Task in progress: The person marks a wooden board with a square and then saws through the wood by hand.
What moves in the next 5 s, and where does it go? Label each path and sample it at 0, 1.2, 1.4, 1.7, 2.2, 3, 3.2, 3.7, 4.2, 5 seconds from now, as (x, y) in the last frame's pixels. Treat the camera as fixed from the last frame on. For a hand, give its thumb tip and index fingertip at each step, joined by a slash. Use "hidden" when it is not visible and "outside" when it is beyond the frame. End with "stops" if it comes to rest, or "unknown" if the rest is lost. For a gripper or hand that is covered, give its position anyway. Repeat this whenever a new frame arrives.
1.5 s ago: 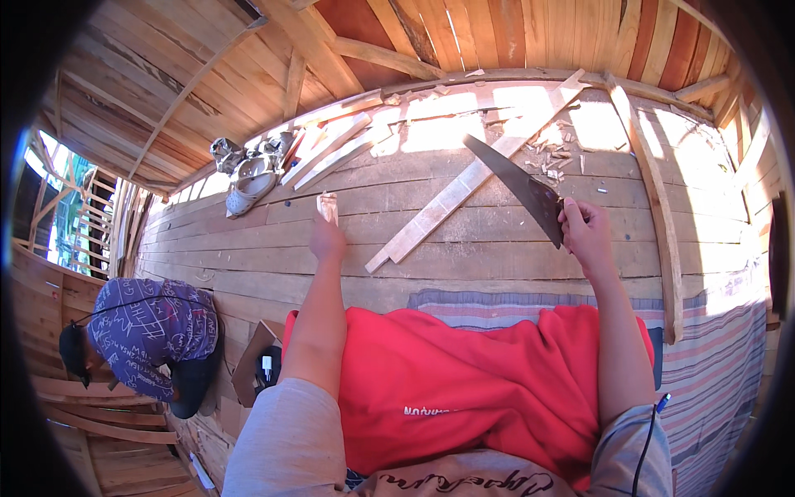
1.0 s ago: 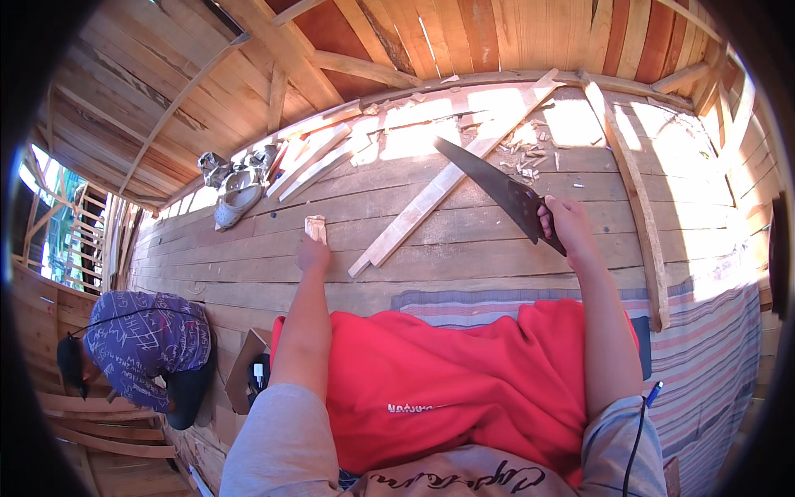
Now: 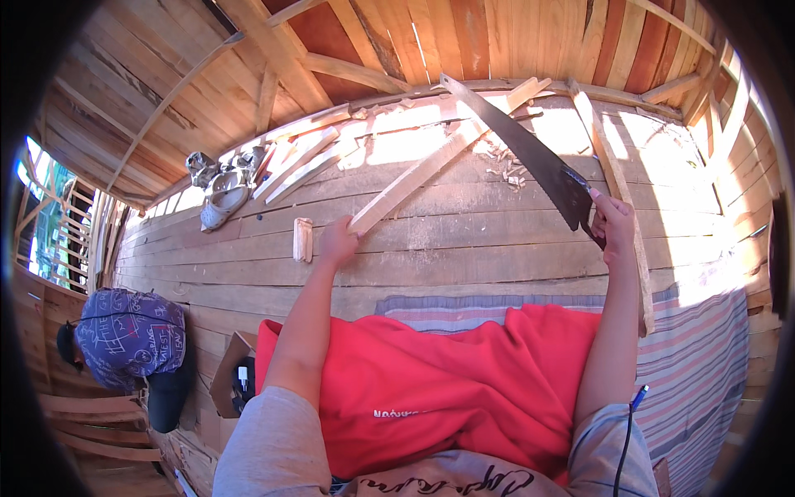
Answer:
hand saw: (537, 159) (469, 214) (447, 229) (509, 188) (577, 190) (456, 192) (473, 186) (420, 195) (395, 210) (403, 210)
long notched wooden board: (437, 160) (405, 145) (407, 146) (411, 146) (437, 168) (423, 180) stops
small wooden block: (302, 240) (302, 240) (302, 240) (302, 240) (302, 240) (317, 219) (371, 218) (385, 223) (381, 217) (382, 216)
left hand: (362, 231)/(352, 217) (326, 209)/(316, 198) (326, 211)/(316, 200) (325, 215)/(316, 207) (362, 248)/(359, 246) (322, 231)/(315, 224) (358, 224)/(356, 215) (388, 238)/(372, 218) (395, 234)/(371, 229) (398, 229)/(374, 225)
right hand: (596, 192)/(607, 218) (529, 216)/(545, 229) (509, 218)/(522, 230) (552, 198)/(559, 215) (626, 198)/(639, 227) (500, 201)/(508, 219) (507, 201)/(512, 219) (466, 216)/(473, 235) (428, 236)/(446, 250) (450, 232)/(472, 246)

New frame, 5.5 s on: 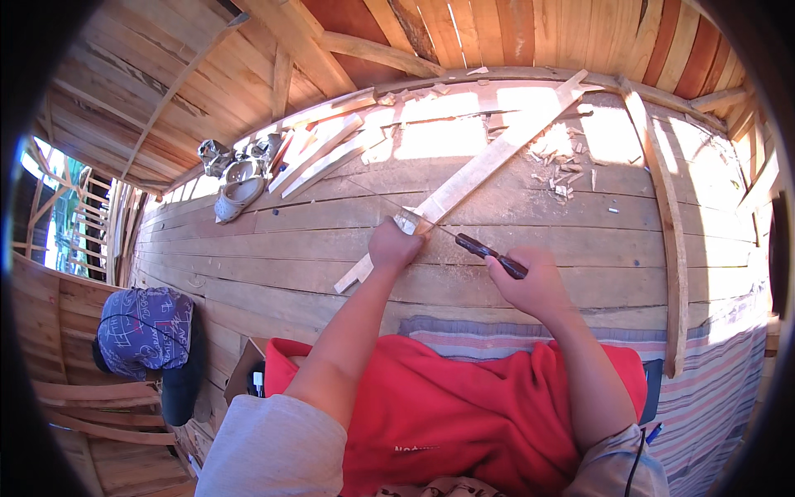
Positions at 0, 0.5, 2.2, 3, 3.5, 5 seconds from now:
hand saw: (440, 229) (458, 239) (432, 223) (434, 232) (470, 244) (466, 246)
right hand: (493, 263)/(515, 280) (508, 275)/(530, 294) (483, 258)/(504, 279) (483, 278)/(507, 289) (530, 298)/(547, 305) (522, 299)/(539, 303)

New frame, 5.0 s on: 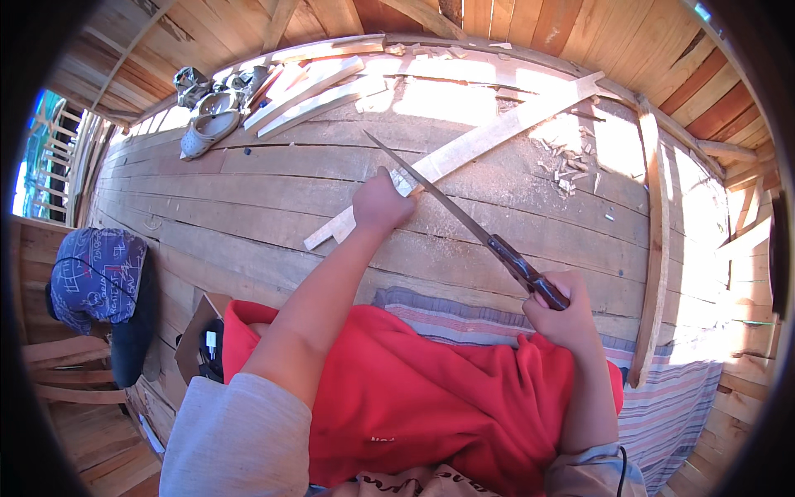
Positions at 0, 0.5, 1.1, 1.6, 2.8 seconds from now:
hand saw: (467, 221) (447, 204) (485, 172) (497, 189) (557, 192)
long notched wooden board: (452, 155) (452, 155) (452, 155) (452, 155) (474, 146)
left hand: (414, 193)/(383, 183) (417, 197)/(384, 184) (414, 195)/(381, 181) (415, 195)/(381, 179) (401, 196)/(375, 165)
right hand: (519, 289)/(535, 296) (498, 274)/(516, 283) (531, 240)/(546, 244) (552, 256)/(563, 262) (568, 242)/(576, 256)

